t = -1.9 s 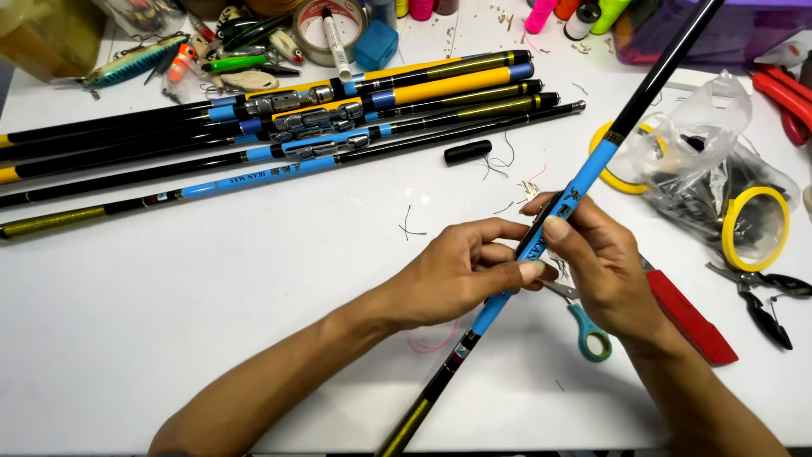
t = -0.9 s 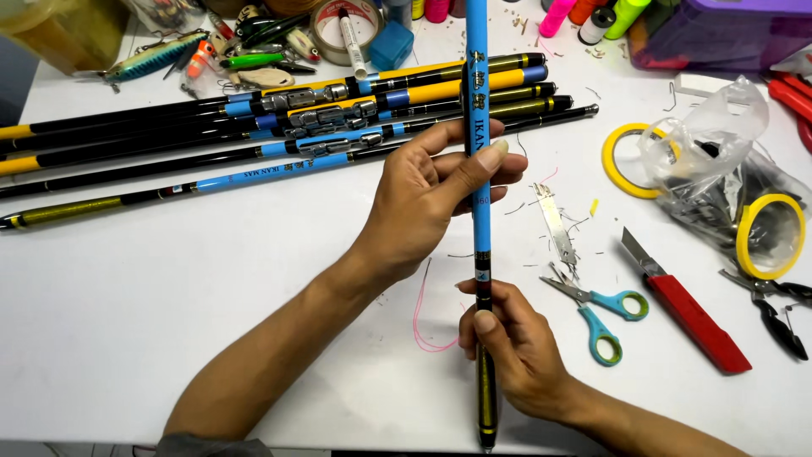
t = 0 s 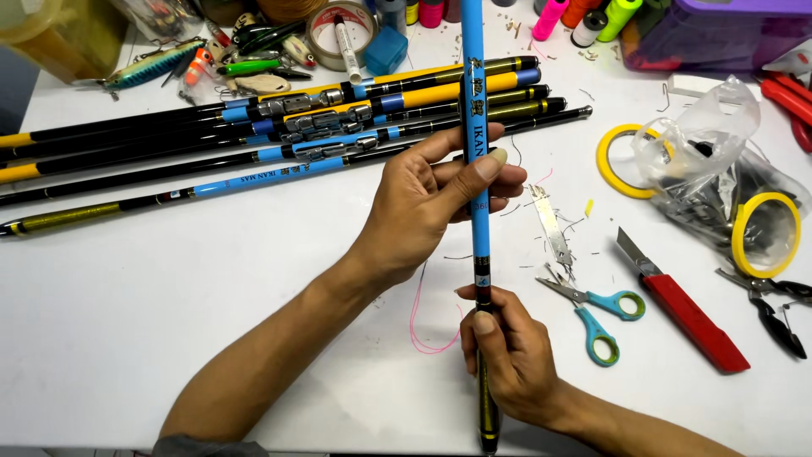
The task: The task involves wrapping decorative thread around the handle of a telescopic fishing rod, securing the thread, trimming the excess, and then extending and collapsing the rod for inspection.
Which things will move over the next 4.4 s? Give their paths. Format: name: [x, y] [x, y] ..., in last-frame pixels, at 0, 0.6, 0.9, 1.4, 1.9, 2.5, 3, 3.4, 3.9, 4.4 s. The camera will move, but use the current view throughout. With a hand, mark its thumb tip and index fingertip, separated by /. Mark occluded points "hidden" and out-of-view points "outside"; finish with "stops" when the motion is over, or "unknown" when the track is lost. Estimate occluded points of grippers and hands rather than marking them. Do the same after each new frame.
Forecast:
blue and black telescopic fishing rod: [476, 102] [487, 116] [487, 120] [485, 118] [483, 117] [481, 116] [481, 116] [480, 116] [481, 117] [492, 115]
left hand: [495, 164]/[505, 130] [489, 189]/[527, 154] [490, 197]/[527, 160] [490, 191]/[526, 152] [489, 190]/[523, 147] [488, 189]/[522, 143] [489, 191]/[520, 141] [488, 191]/[519, 139] [488, 188]/[518, 139] [504, 180]/[518, 140]
right hand: [483, 317]/[462, 294] [475, 354]/[453, 314] [470, 361]/[458, 333] [470, 357]/[459, 330] [469, 355]/[458, 328] [470, 354]/[458, 328] [470, 354]/[457, 327] [470, 354]/[456, 326] [470, 354]/[456, 327] [474, 356]/[443, 319]

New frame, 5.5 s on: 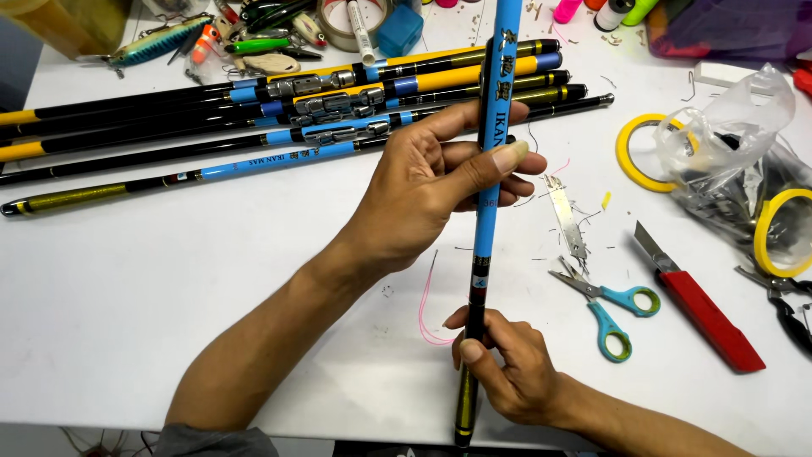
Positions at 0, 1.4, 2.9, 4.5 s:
blue and black telescopic fishing rod: [501, 89] [513, 149] [507, 239] [447, 237]
left hand: [514, 157]/[525, 112] [468, 187]/[468, 174] [460, 255]/[478, 200] [411, 259]/[389, 295]
right hand: [470, 346]/[451, 326] [545, 271]/[488, 251] [514, 220]/[486, 236] [588, 237]/[564, 222]

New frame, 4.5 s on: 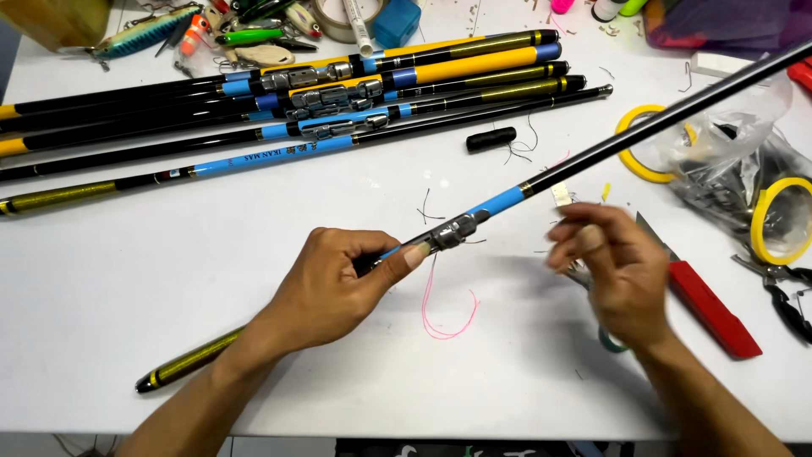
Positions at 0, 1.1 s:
blue and black telescopic fishing rod: [454, 230] [429, 213]
yellow tape roll: [783, 221] [734, 192]
left hand: [418, 252]/[396, 290] [399, 238]/[356, 282]
right hand: [594, 227]/[569, 212] [801, 204]/[759, 234]

